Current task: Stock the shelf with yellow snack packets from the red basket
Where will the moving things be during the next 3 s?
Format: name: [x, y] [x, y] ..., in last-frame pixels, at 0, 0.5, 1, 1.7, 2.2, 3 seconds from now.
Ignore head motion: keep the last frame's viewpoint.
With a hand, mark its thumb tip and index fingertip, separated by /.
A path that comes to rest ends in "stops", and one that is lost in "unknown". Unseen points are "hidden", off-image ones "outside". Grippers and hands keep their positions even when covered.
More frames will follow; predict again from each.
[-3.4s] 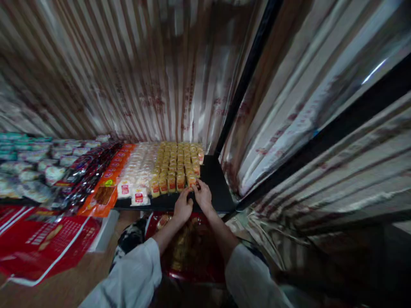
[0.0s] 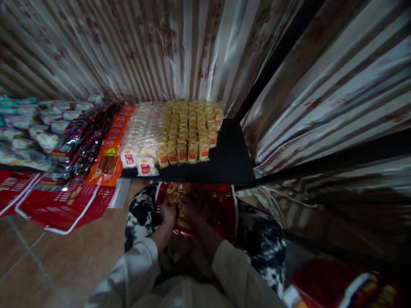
yellow snack packet with red label: hidden [187, 201] [206, 191] [222, 148] [215, 145] [214, 143]

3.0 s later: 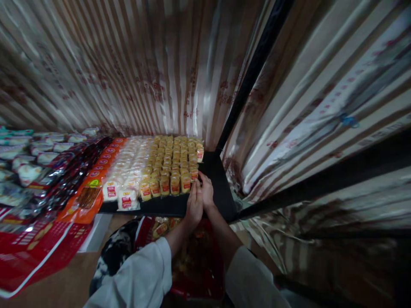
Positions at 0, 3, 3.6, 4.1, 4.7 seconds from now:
yellow snack packet with red label: hidden [176, 231] [196, 201] [196, 180] [195, 182]
left hand: [199, 190]/[197, 182] [167, 242]/[169, 236] [189, 215]/[189, 204] [195, 200]/[197, 191] [193, 198]/[196, 189]
right hand: [197, 179]/[196, 172] [174, 242]/[175, 241] [198, 212]/[199, 203] [200, 186]/[199, 181] [196, 185]/[197, 177]

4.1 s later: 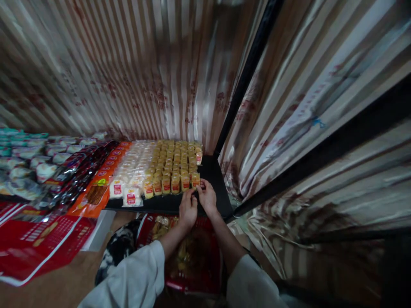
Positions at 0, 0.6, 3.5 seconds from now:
right hand: [198, 186]/[198, 181] [195, 184]/[196, 178] [182, 240]/[180, 232]

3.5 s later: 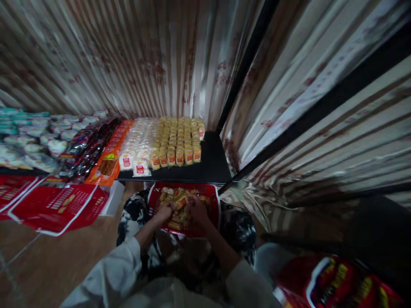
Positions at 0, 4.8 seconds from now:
yellow snack packet with red label: [180, 203] [202, 136]

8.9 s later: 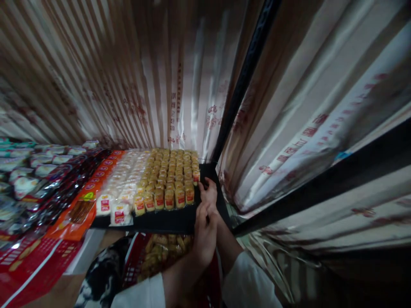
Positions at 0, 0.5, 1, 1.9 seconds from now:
right hand: [201, 183]/[204, 179] [197, 221]/[196, 213] [182, 244]/[181, 235] [177, 192]/[175, 188]

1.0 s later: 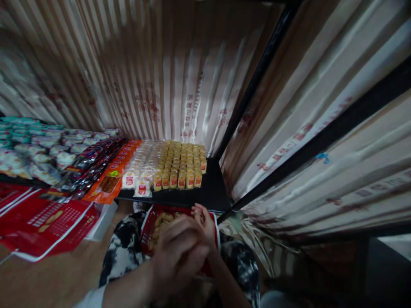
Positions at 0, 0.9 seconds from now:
left hand: [195, 232]/[199, 228] [187, 200]/[186, 186]
right hand: [196, 209]/[194, 205] [193, 173]/[190, 171]

